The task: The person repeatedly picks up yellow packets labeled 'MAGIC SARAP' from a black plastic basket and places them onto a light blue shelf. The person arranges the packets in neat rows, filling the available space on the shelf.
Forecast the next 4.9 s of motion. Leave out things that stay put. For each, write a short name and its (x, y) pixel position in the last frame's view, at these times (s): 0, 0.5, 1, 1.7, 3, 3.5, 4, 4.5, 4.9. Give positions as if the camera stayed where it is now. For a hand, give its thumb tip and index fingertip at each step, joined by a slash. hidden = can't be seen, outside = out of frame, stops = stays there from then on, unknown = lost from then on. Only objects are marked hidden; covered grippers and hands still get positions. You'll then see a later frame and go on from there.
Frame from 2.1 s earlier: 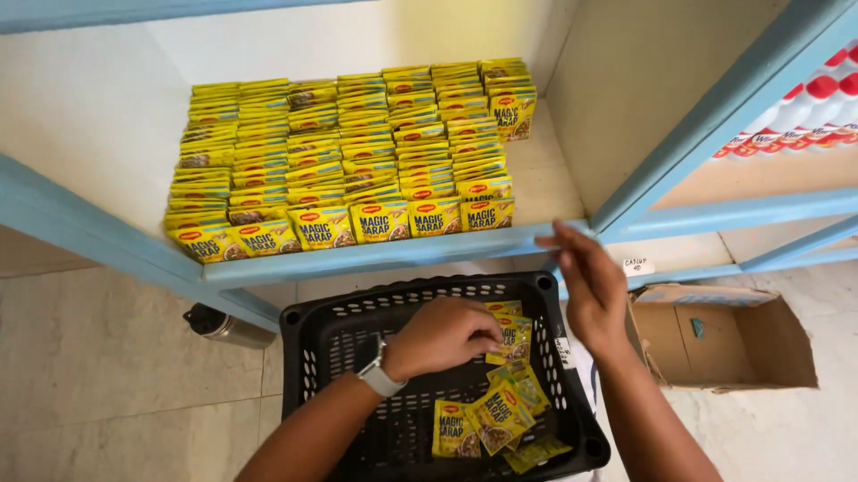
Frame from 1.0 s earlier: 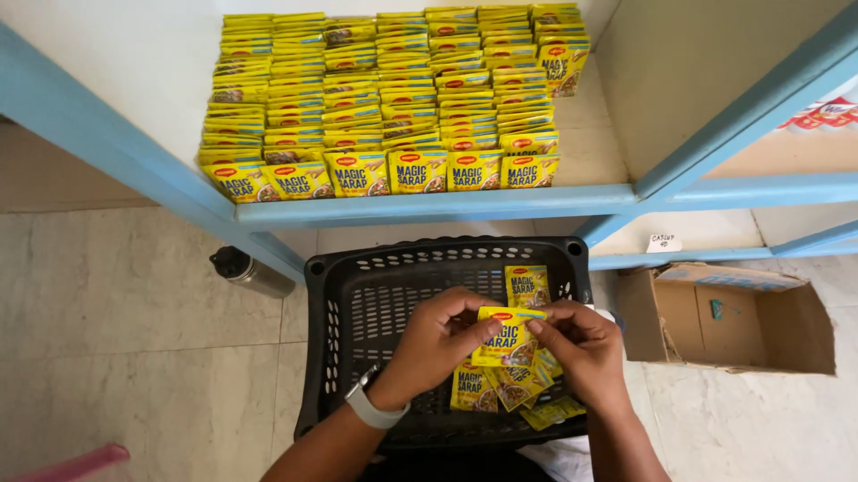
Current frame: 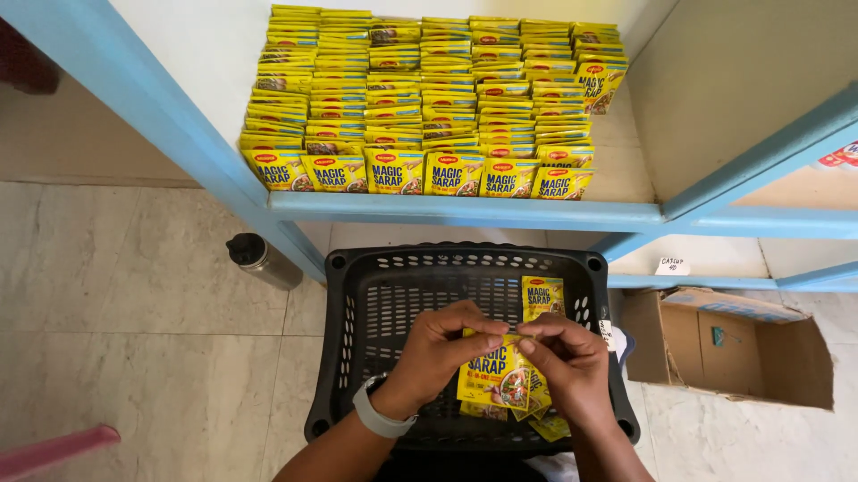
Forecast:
yellow Magic Sarap packet: (495, 371) (502, 376) (499, 373) (513, 340) (608, 89) (606, 91) stops
yellow Magic Sarap packet: (543, 297) (543, 297) (543, 297) (543, 297) (543, 297) (543, 297) (543, 297) (549, 314) (534, 311)
left hand: (496, 345)/(503, 332) (494, 344)/(506, 336) (494, 352)/(504, 345) (502, 334)/(514, 321) (594, 52)/(587, 56) (593, 50)/(586, 55) (635, 55)/(636, 59) (547, 329)/(553, 308) (522, 325)/(521, 308)
right hand: (525, 343)/(526, 334) (524, 344)/(527, 335) (523, 356)/(528, 342) (535, 338)/(542, 330) (591, 135)/(610, 94) (579, 145)/(585, 110) (593, 149)/(593, 115) (628, 289)/(620, 271) (595, 313)/(586, 298)

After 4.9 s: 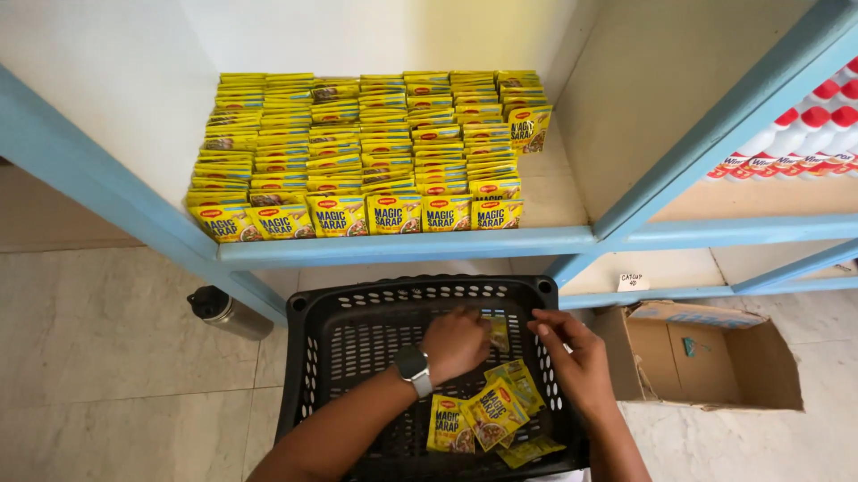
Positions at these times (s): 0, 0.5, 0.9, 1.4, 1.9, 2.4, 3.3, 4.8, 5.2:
yellow Magic Sarap packet: (496, 333) (483, 334) (471, 345) (456, 360) (473, 343) (551, 126) (532, 130) (523, 144) (523, 144)
left hand: (485, 348)/(483, 331) (471, 376)/(475, 345) (449, 355)/(446, 323) (434, 356)/(434, 344) (454, 338)/(457, 334) (540, 113)/(540, 105) (519, 103)/(517, 107) (465, 426)/(471, 408) (485, 425)/(493, 379)
right hand: (546, 328)/(537, 314) (505, 340)/(500, 330) (499, 345)/(493, 336) (473, 369)/(473, 348) (489, 351)/(489, 328) (590, 156)/(578, 139) (523, 171)/(515, 156) (541, 315)/(542, 311) (515, 352)/(515, 342)

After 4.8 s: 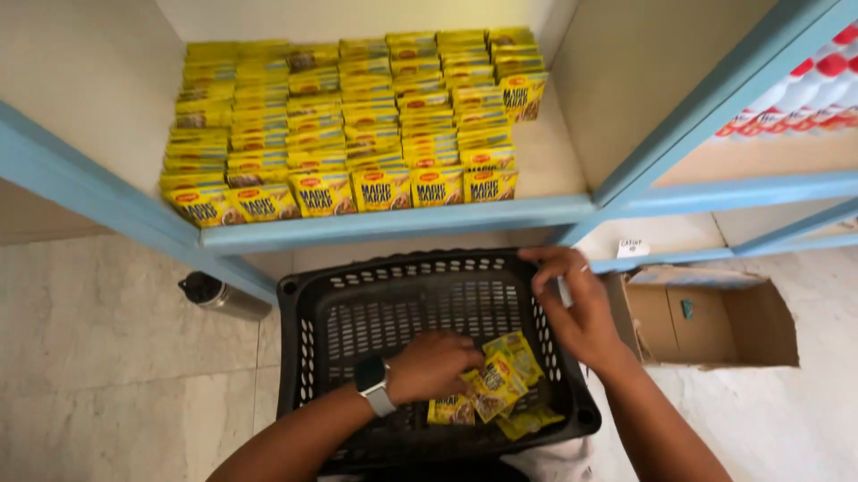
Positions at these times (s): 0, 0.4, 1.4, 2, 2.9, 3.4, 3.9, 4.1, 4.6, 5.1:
yellow Magic Sarap packet: (493, 386) (502, 379) (467, 339) (572, 155) (536, 111) stops
yellow Magic Sarap packet: hidden hidden (505, 383) (505, 383) (505, 383) (505, 383) (505, 383) (505, 383) (508, 376) (501, 339)
yellow Magic Sarap packet: (516, 356) (516, 356) (516, 356) (516, 356) (516, 356) (516, 356) (516, 356) (516, 356) (516, 356) (513, 336)
left hand: (469, 393)/(474, 375) (489, 391)/(496, 346) (459, 321)/(461, 310) (566, 158)/(570, 135) (517, 81)/(515, 79) (516, 77)/(514, 73) (534, 133)/(533, 129) (518, 243)/(515, 242) (500, 390)/(520, 349) (499, 376)/(520, 353)
right hand: (544, 283)/(547, 279) (518, 321)/(517, 311) (524, 322)/(536, 300) (568, 174)/(600, 168) (537, 139)/(535, 121) (529, 134)/(529, 122) (532, 134)/(534, 119) (555, 135)/(550, 119) (511, 296)/(509, 292) (513, 300)/(508, 296)

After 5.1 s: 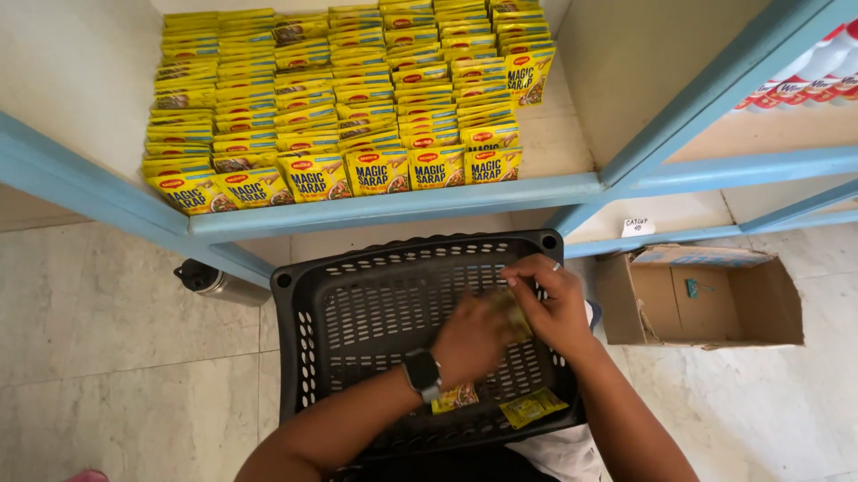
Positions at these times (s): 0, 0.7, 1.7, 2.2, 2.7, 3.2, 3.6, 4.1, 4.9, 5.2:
yellow Magic Sarap packet: (532, 407) (532, 407) (475, 322) (512, 260) (571, 28) (548, 73) (545, 71) (543, 72) (534, 78) (534, 78)
yellow Magic Sarap packet: (501, 319) (419, 337) stops
yellow Magic Sarap packet: (513, 316) (423, 302) stops
left hand: (499, 355)/(521, 333) (481, 342)/(487, 335) (472, 327)/(469, 300) (483, 262)/(493, 253) (543, 6)/(551, 9) (532, 43)/(532, 48) (522, 40)/(523, 47) (531, 38)/(530, 42) (544, 136)/(540, 130) (442, 314)/(445, 296)
right hand: (513, 279)/(508, 275) (507, 278)/(502, 272) (502, 285)/(497, 274) (521, 267)/(528, 235) (579, 88)/(596, 67) (542, 107)/(542, 92) (526, 109)/(526, 94) (515, 118)/(522, 95) (540, 103)/(544, 95) (559, 146)/(566, 142)

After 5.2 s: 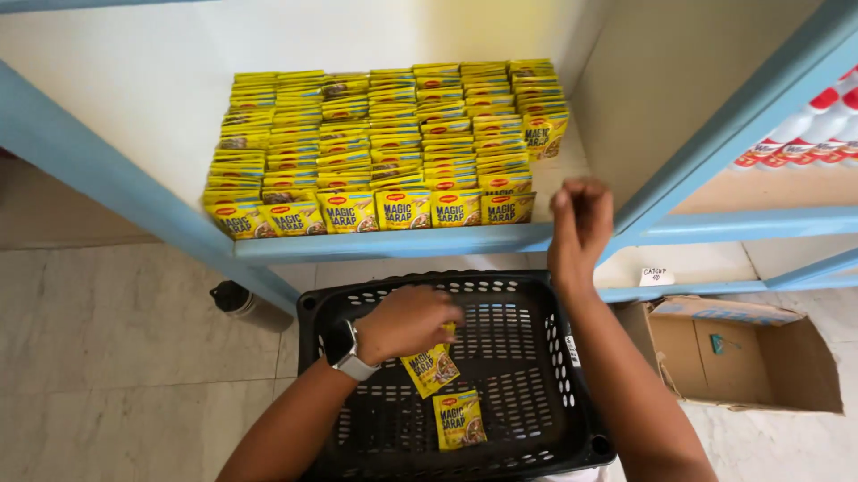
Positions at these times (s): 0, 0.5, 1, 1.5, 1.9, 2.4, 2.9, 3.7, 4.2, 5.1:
yellow Magic Sarap packet: (430, 368) (434, 366) (444, 350) (449, 334) (436, 339) (463, 314) (567, 93) (556, 138) (551, 145) (553, 146)
left hand: (450, 345)/(454, 329) (425, 370)/(425, 328) (446, 348)/(435, 331) (447, 317)/(441, 311) (439, 333)/(439, 317) (448, 304)/(453, 299) (556, 72)/(556, 64) (543, 120)/(542, 124) stops
right hand: (561, 194)/(568, 191) (455, 336)/(454, 319) (449, 352)/(457, 343) (469, 313)/(467, 314) (469, 320)/(461, 297) (485, 305)/(487, 303) (597, 149)/(592, 146) (546, 166)/(550, 154) (541, 172)/(544, 158) (535, 180)/(533, 165)

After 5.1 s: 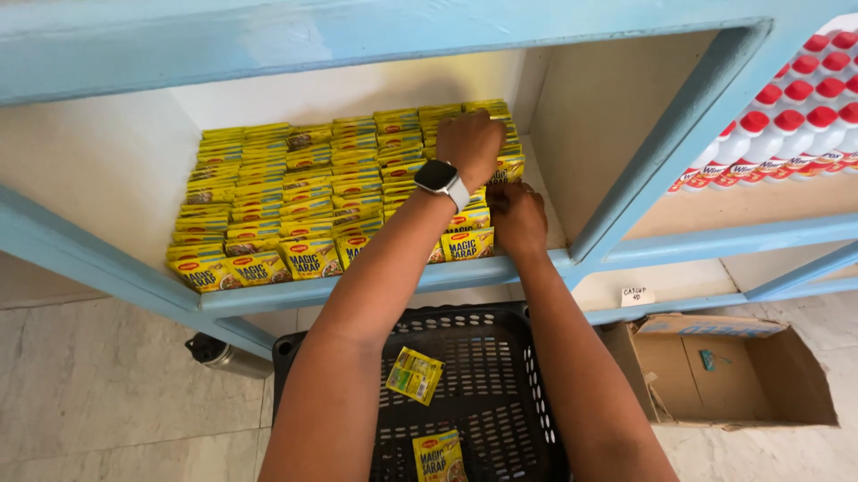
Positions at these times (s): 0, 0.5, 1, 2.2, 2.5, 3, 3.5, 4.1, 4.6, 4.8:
yellow Magic Sarap packet: (414, 375) (414, 375) (414, 375) (428, 360) (427, 358) (448, 315) (498, 176) (520, 169) stops
left hand: (492, 145)/(494, 146) (493, 153)/(488, 145) (449, 328)/(444, 319) (430, 373)/(425, 347) (432, 364)/(429, 344) (421, 319)/(416, 310) (472, 163)/(483, 147) (504, 150)/(509, 146) (500, 147)/(500, 149) (507, 158)/(508, 151)
right hand: (496, 204)/(493, 189) (497, 199)/(494, 191) (518, 197)/(515, 188) (447, 362)/(441, 357) (445, 344)/(442, 342) (471, 322)/(476, 315) (535, 195)/(552, 176) (519, 199)/(530, 173) (514, 205)/(512, 178) (516, 204)/(512, 177)

